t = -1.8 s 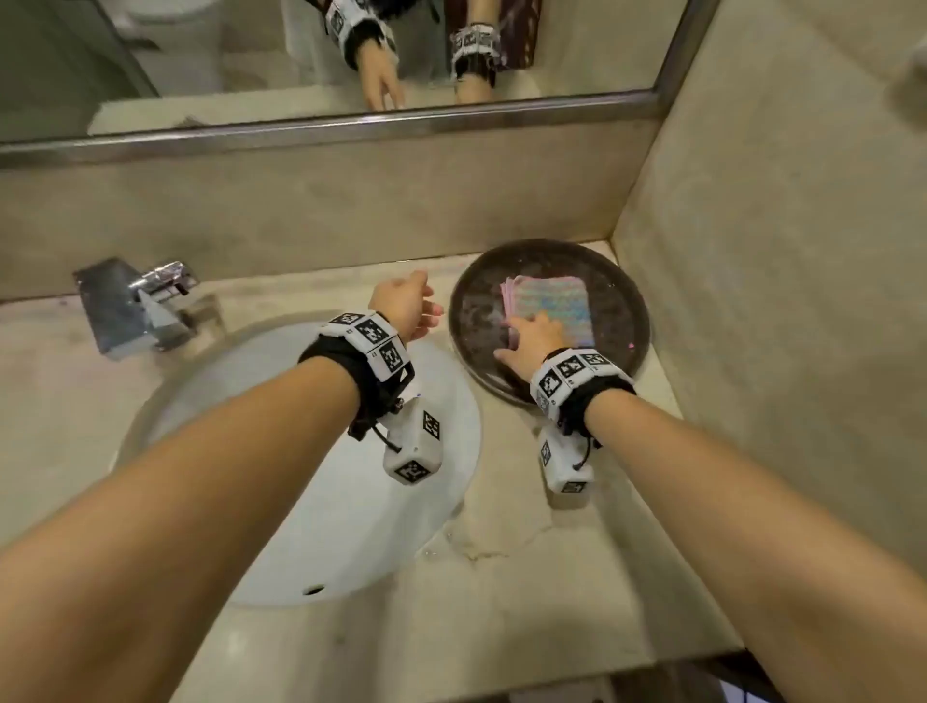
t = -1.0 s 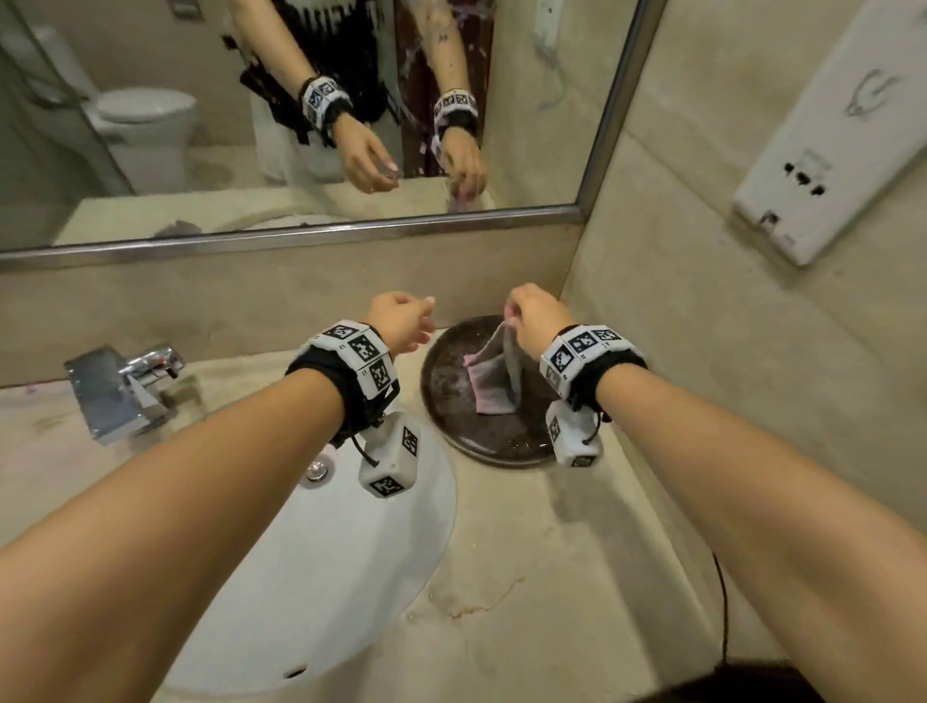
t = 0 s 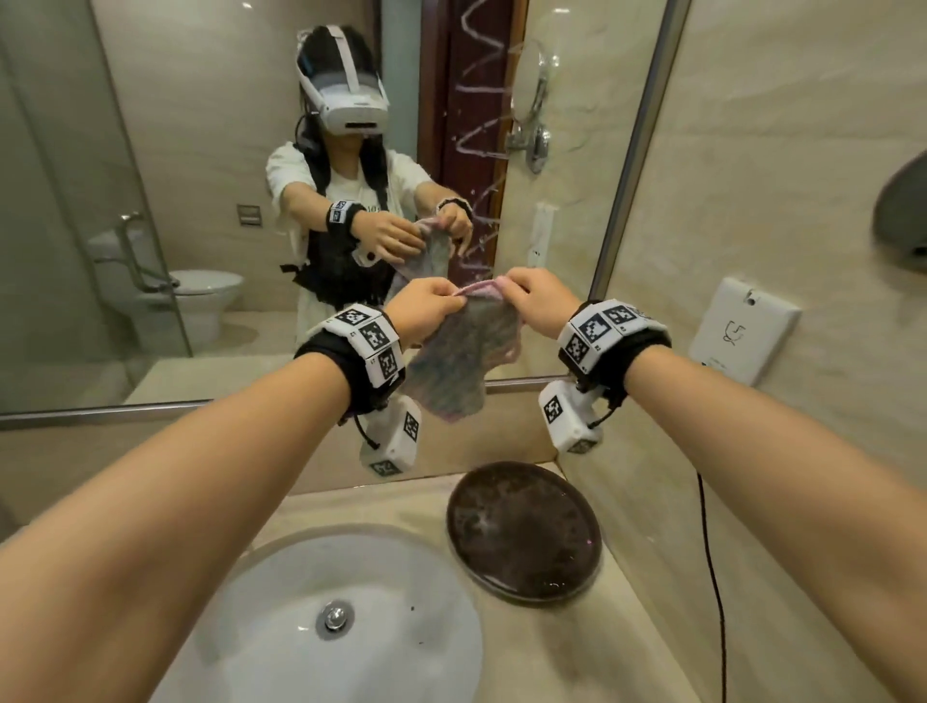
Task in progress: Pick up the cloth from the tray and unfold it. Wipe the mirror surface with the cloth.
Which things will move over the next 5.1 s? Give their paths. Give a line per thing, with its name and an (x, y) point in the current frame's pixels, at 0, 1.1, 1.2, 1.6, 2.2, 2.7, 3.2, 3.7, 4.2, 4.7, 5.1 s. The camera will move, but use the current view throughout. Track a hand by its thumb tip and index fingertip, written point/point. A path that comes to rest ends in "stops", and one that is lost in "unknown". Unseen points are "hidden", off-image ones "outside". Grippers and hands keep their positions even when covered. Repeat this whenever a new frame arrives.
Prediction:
pink and blue cloth: (463, 351) (451, 321) (448, 328) (522, 237) (575, 4) outside outside outside (492, 59) (506, 88) (514, 81)
left hand: (466, 302)/(466, 310) (444, 202)/(452, 220) (425, 199)/(436, 218) (434, 145)/(422, 141) outside outside outside outside outside (429, 81)/(416, 18) (421, 81)/(421, 66)
right hand: (496, 278)/(501, 303) (457, 286)/(454, 293) (464, 283)/(469, 300) (528, 156)/(517, 164) outside outside outside outside (467, 66)/(454, 3) (476, 93)/(491, 35) (481, 85)/(495, 26)

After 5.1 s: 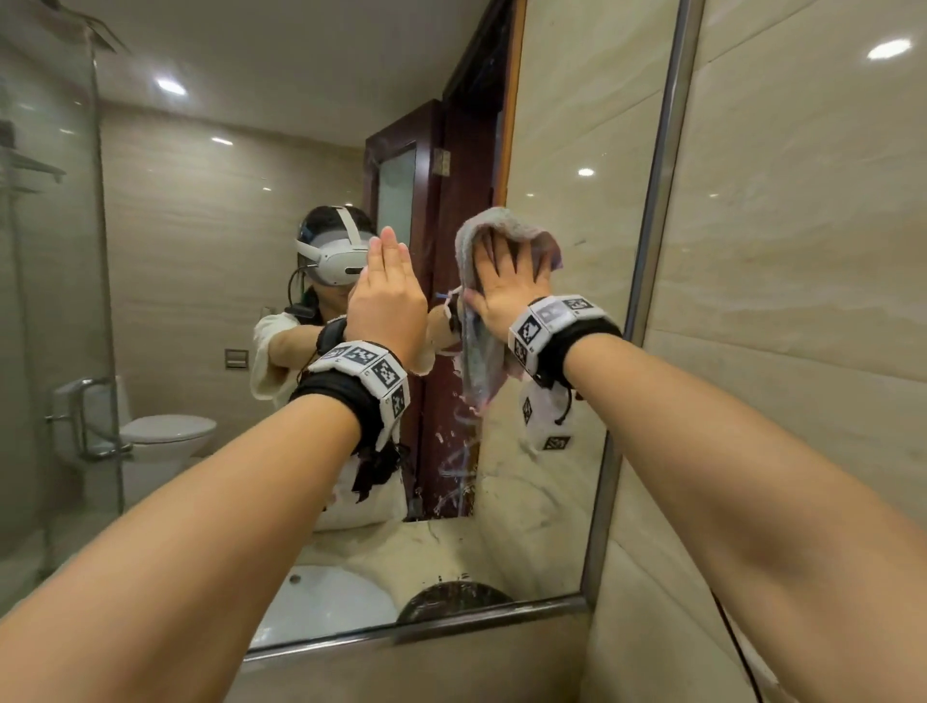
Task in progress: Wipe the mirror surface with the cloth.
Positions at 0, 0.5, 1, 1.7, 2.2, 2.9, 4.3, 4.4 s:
pink and blue cloth: (497, 283) (475, 389) (470, 326) (542, 306) (540, 281) (489, 354) (481, 446) (473, 483)
left hand: (396, 293)/(399, 274) (384, 279)/(394, 238) (381, 284)/(395, 237) (379, 285)/(391, 242) (385, 290)/(396, 262) (380, 282)/(395, 246) (391, 400)/(404, 370) (390, 399)/(404, 367)
right hand: (462, 290)/(475, 238) (451, 425)/(445, 386) (437, 345)/(441, 287) (528, 275)/(578, 258) (506, 263)/(539, 227) (462, 376)/(460, 324) (469, 501)/(465, 472) (471, 545)/(458, 513)

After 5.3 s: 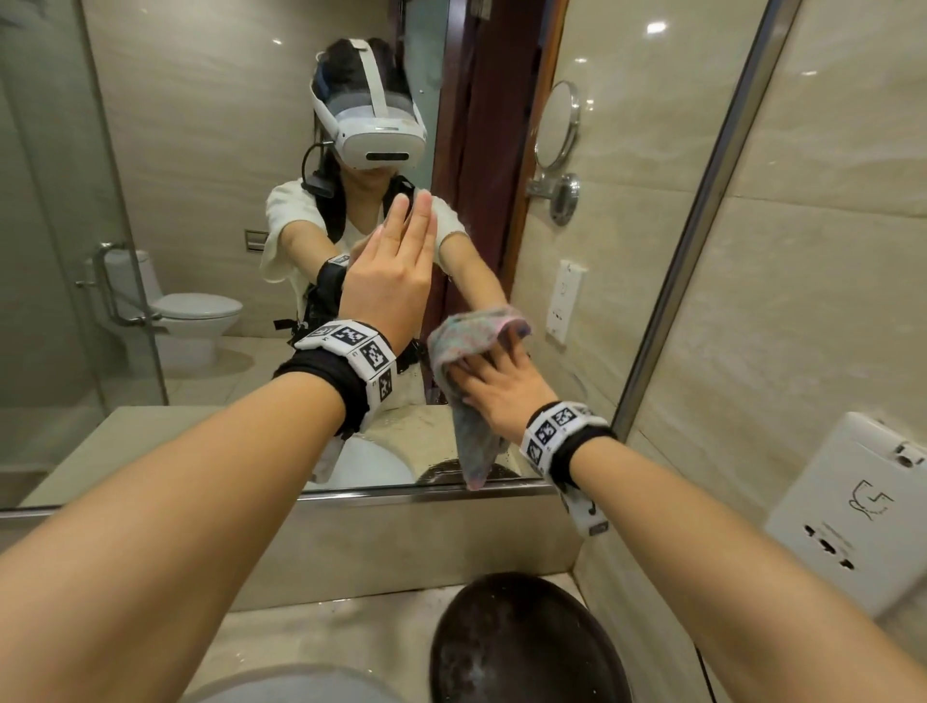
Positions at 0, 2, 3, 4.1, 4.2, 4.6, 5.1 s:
pink and blue cloth: (475, 370) (547, 341) (513, 278) (541, 385) (538, 414) (552, 461) (583, 394)
left hand: (414, 255)/(432, 218) (415, 250)/(421, 205) (412, 269)/(429, 213) (471, 414)/(471, 362) (466, 432)/(467, 383) (460, 467)/(461, 417) (465, 446)/(462, 395)
right hand: (469, 397)/(442, 354) (559, 324)/(588, 261) (481, 236)/(526, 186) (536, 350)/(571, 319) (545, 382)/(582, 360) (537, 433)/(579, 413) (567, 362)/(606, 332)

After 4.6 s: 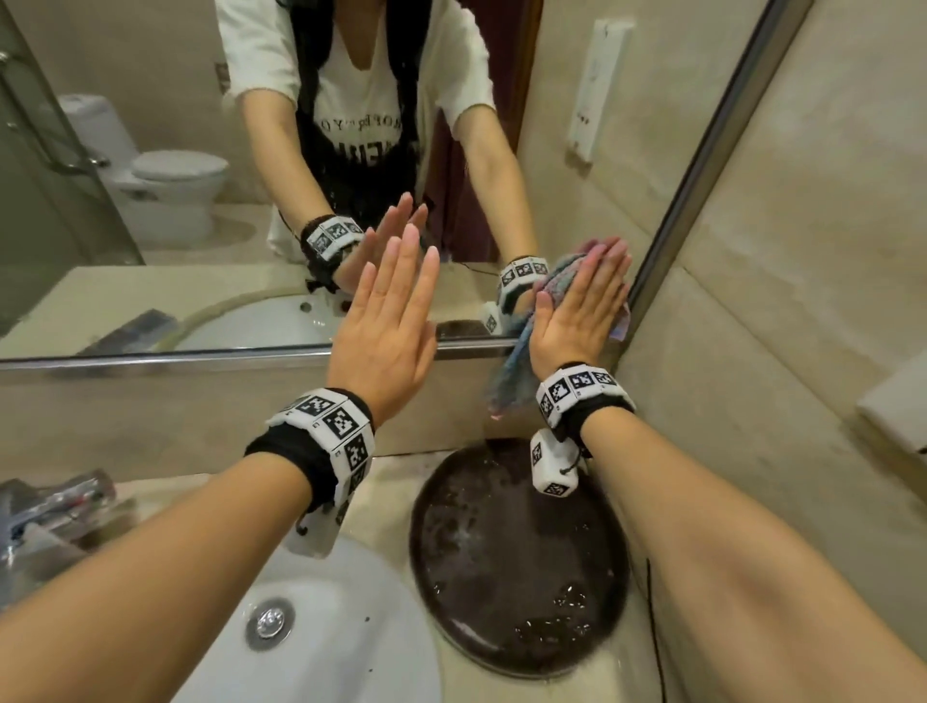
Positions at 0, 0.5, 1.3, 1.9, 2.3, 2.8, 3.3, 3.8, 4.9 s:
pink and blue cloth: (558, 312) (607, 212) (422, 292) (9, 294) outside outside outside outside hidden
left hand: (427, 316)/(424, 245) (433, 287)/(423, 210) (265, 329)/(226, 250) outside outside outside outside unknown
right hand: (539, 275)/(600, 248) (588, 159)/(655, 105) (400, 251)/(464, 229) outside outside outside outside unknown

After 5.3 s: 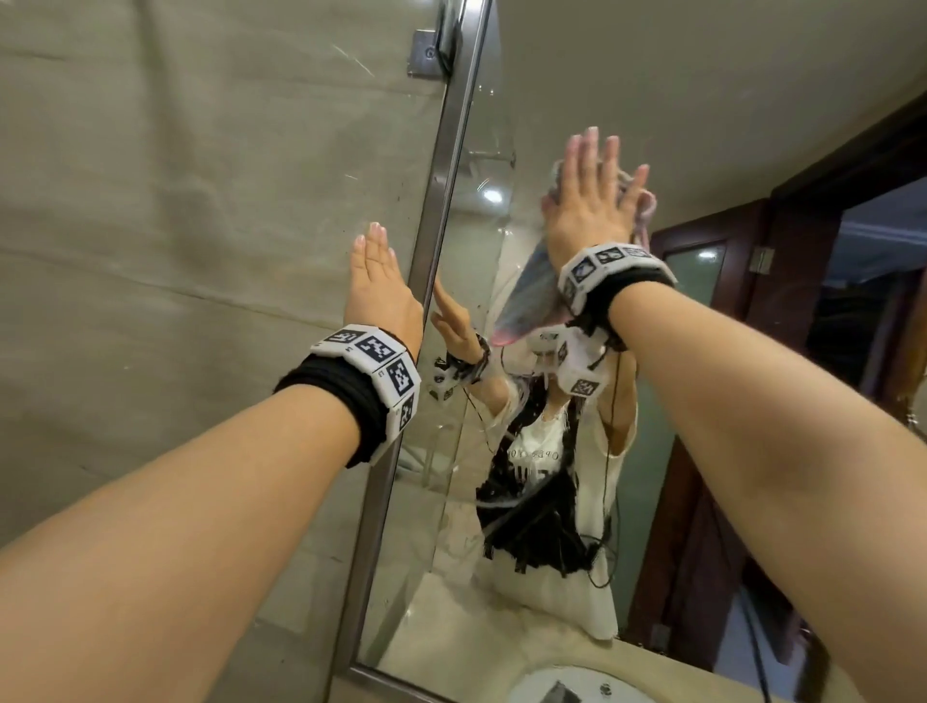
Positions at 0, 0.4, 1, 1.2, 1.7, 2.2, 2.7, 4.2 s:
pink and blue cloth: (572, 254) (534, 320) (554, 299) (583, 331) (573, 479) (589, 285) (508, 287) (466, 589)
left hand: (407, 288)/(387, 239) (409, 298)/(390, 250) (406, 304)/(388, 254) (406, 305)/(395, 254) (428, 387)/(421, 331) (431, 369)/(432, 303) (414, 380)/(404, 314) (351, 561)/(362, 490)
right hand: (551, 202)/(573, 146) (487, 280)/(497, 223) (520, 250)/(538, 196) (547, 283)/(568, 230) (521, 489)/(503, 450) (552, 245)/(570, 186) (455, 263)/(462, 202) (418, 600)/(394, 568)

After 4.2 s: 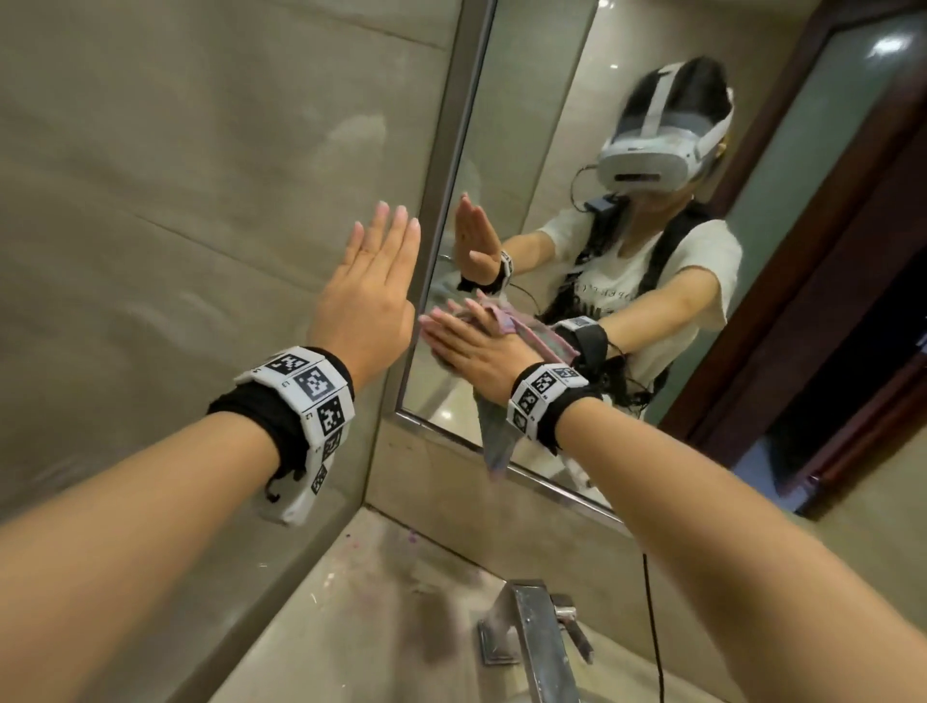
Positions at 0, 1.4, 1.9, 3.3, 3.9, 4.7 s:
pink and blue cloth: (510, 359) (553, 442) (707, 269) (552, 454) (469, 415) (460, 407)
left hand: (394, 298)/(406, 231) (448, 335)/(452, 275) (511, 279)/(497, 230) (441, 364)/(434, 316) (394, 383)/(388, 332) (379, 377)/(378, 325)
right hand: (462, 362)/(439, 334) (522, 459)/(486, 409) (664, 236)/(643, 177) (487, 481)/(484, 424) (401, 451)/(403, 399) (400, 433)/(389, 385)

